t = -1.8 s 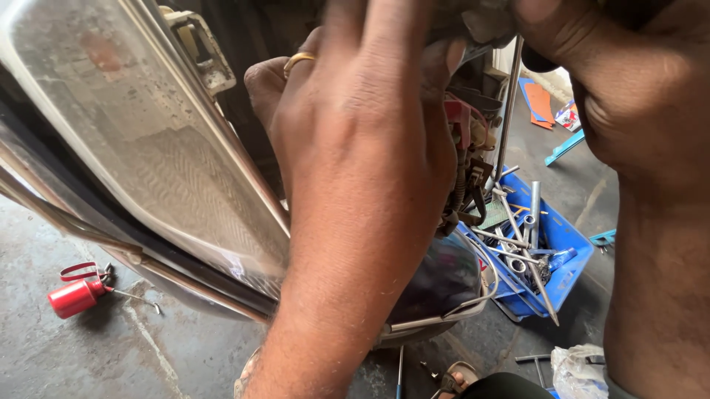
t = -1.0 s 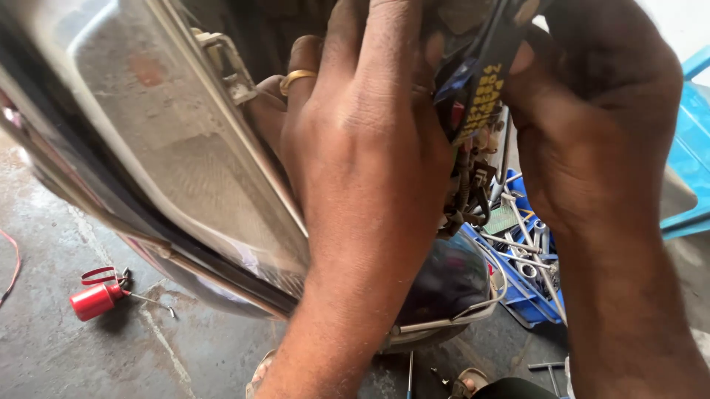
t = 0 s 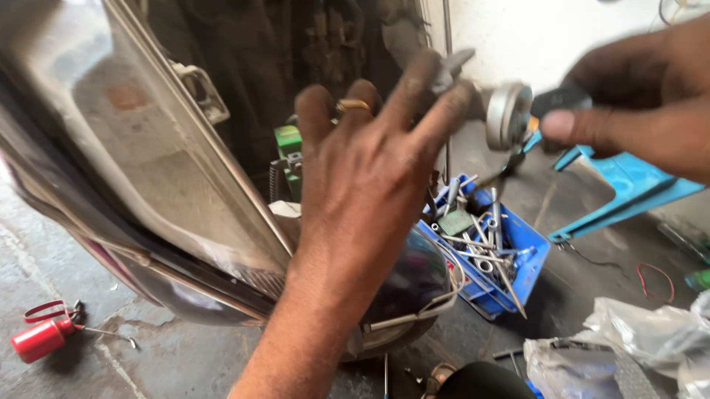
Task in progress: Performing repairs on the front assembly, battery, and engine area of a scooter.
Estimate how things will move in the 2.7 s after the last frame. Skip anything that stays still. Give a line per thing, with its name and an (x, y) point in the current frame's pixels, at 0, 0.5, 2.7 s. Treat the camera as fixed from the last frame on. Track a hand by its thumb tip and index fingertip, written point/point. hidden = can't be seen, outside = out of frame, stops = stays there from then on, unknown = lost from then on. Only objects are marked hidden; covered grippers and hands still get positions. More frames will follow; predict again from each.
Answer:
silver ignition lock cylinder: (497, 114) (492, 106) (502, 133)
black key with fabric key tag: (558, 104) (552, 83) (562, 135)
left hand: (416, 138)/(470, 93) (414, 126)/(444, 80) (455, 104)/(449, 107)
right hand: (556, 132)/(558, 121) (542, 103)/(549, 75) (537, 129)/(547, 156)

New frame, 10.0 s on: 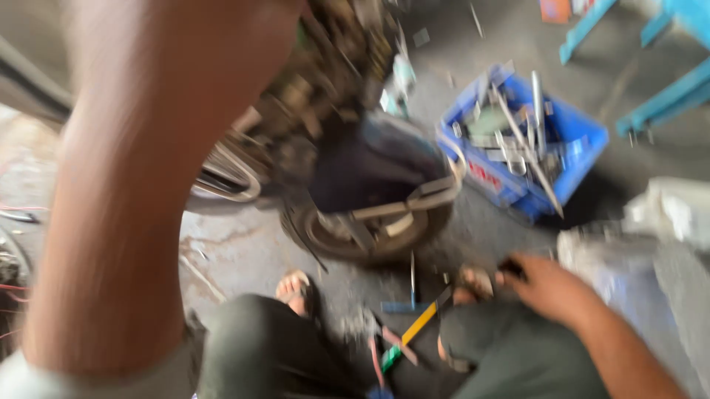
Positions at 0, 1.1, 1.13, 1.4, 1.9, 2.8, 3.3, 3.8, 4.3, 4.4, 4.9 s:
silver ignition lock cylinder: hidden hidden hidden hidden outside outside (329, 13) (307, 4) outside outside outside
small dark metal part: hidden (453, 270) (454, 270) (450, 274) (453, 262) (468, 195) (463, 199) (460, 199) (446, 203) (442, 205) (416, 169)
right hand: (499, 280)/(505, 272) (457, 284)/(458, 277) (457, 284)/(457, 277) (454, 285)/(458, 279) (440, 297)/(449, 294) (468, 207)/(479, 193) (445, 207)/(462, 187) (437, 213)/(454, 196) (427, 220)/(442, 205) (425, 222)/(440, 208) (424, 201)/(443, 181)

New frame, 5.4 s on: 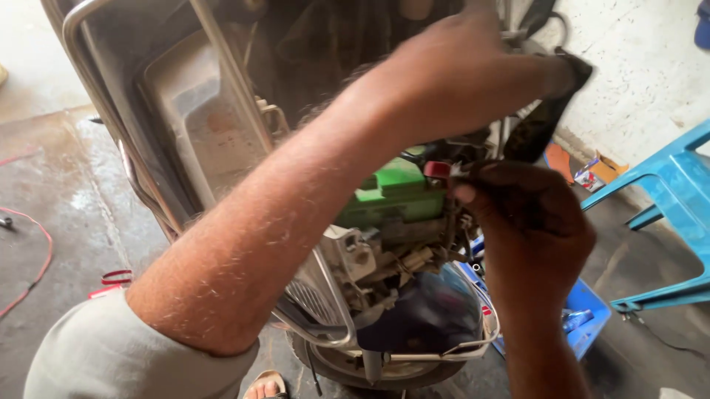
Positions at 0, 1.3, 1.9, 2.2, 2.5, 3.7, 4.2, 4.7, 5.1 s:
silver ignition lock cylinder: (513, 44) (574, 76) (574, 80) (576, 77) (589, 72) (555, 74) (532, 71) (538, 65) (533, 71)
black key with fabric key tag: (537, 16) (558, 46) (560, 52) (557, 50) (551, 48) (546, 44) (541, 46) (536, 53) (539, 57)
small dark metal part: (459, 174) hidden hidden hidden hidden hidden (461, 135) stops
left hand: (563, 76)/(492, 24) (564, 122)/(507, 43) (566, 126)/(508, 52) (558, 123)/(503, 53) (556, 123)/(504, 52) (466, 131)/(480, 73) (447, 125)/(463, 80) (450, 100)/(455, 79) (452, 121)/(462, 85)
right hand: (464, 194)/(490, 176) (442, 162)/(510, 152) (448, 163)/(484, 160) (444, 159)/(459, 153) (449, 160)/(460, 156) (461, 143)/(474, 140) (459, 141)/(467, 142) (466, 137)/(478, 137) (469, 138)/(480, 144)

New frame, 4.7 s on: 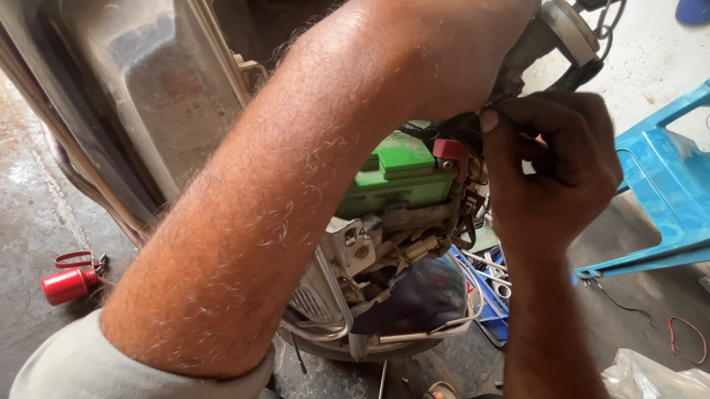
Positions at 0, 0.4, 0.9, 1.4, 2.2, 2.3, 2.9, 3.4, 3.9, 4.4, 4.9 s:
silver ignition lock cylinder: (558, 33) (562, 39) (558, 35) (564, 51) (572, 54) (571, 58) (570, 58) (565, 48) (545, 50) (534, 64) (560, 60)
black key with fabric key tag: (596, 4) (599, 10) (602, 17) (606, 24) (615, 28) (616, 29) (621, 25) (615, 4) (583, 4) (573, 18) (608, 18)
small dark metal part: (488, 106) (491, 111) (491, 112) (490, 120) (495, 120) (493, 123) (488, 121) hidden hidden hidden hidden
left hand: (475, 63)/(484, 36) (476, 89)/(493, 43) (481, 87)/(490, 50) (476, 95)/(496, 50) (479, 82)/(497, 42) (480, 77)/(496, 43) (488, 63)/(504, 40) (529, 46)/(527, 56) (489, 114)/(494, 61) (482, 141)/(493, 48) (481, 117)/(518, 31)
right hand: (497, 110)/(513, 111) (501, 112)/(515, 120) (502, 115)/(519, 116) (500, 120)/(508, 127) (494, 126)/(510, 131) (495, 127)/(509, 131) (489, 126)/(502, 135) (495, 132)/(505, 129) (473, 153)/(496, 148) (487, 162)/(492, 162) (478, 164)/(502, 159)

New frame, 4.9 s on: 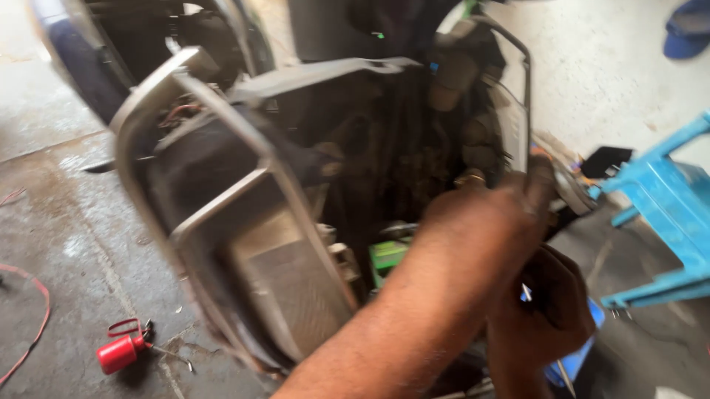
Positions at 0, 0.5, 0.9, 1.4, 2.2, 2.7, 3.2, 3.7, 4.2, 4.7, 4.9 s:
silver ignition lock cylinder: (568, 188) (586, 191) (593, 197) (583, 197) (582, 200) (574, 203) (570, 212) (583, 209) (581, 207) (583, 202) (581, 199)
black key with fabric key tag: (605, 162) (621, 166) (628, 174) (614, 171) (614, 176) (607, 182) (601, 194) (616, 192) (617, 187) (619, 181) (616, 177)
small dark metal part: hidden (526, 245) (514, 245) (521, 243) (510, 245) (503, 251) (507, 255) (512, 250) (517, 245) (519, 240) (518, 237)
left hand: (505, 227)/(530, 162) (496, 224)/(549, 153) (507, 229)/(568, 160) (505, 250)/(558, 155) (503, 233)/(559, 158) (504, 242)/(553, 164) (504, 245)/(549, 170) (516, 253)/(564, 173) (513, 249)/(560, 167) (515, 243)/(562, 166) (511, 250)/(561, 164)
right hand: (501, 255)/(522, 250) (513, 256)/(529, 249) (510, 252)/(528, 248) (516, 252)/(536, 248) (511, 258)/(526, 250) (502, 259)/(515, 253) (509, 261)/(522, 256) (510, 256)/(525, 251) (516, 253)/(533, 247) (520, 245)/(534, 244) (520, 243)/(535, 242)

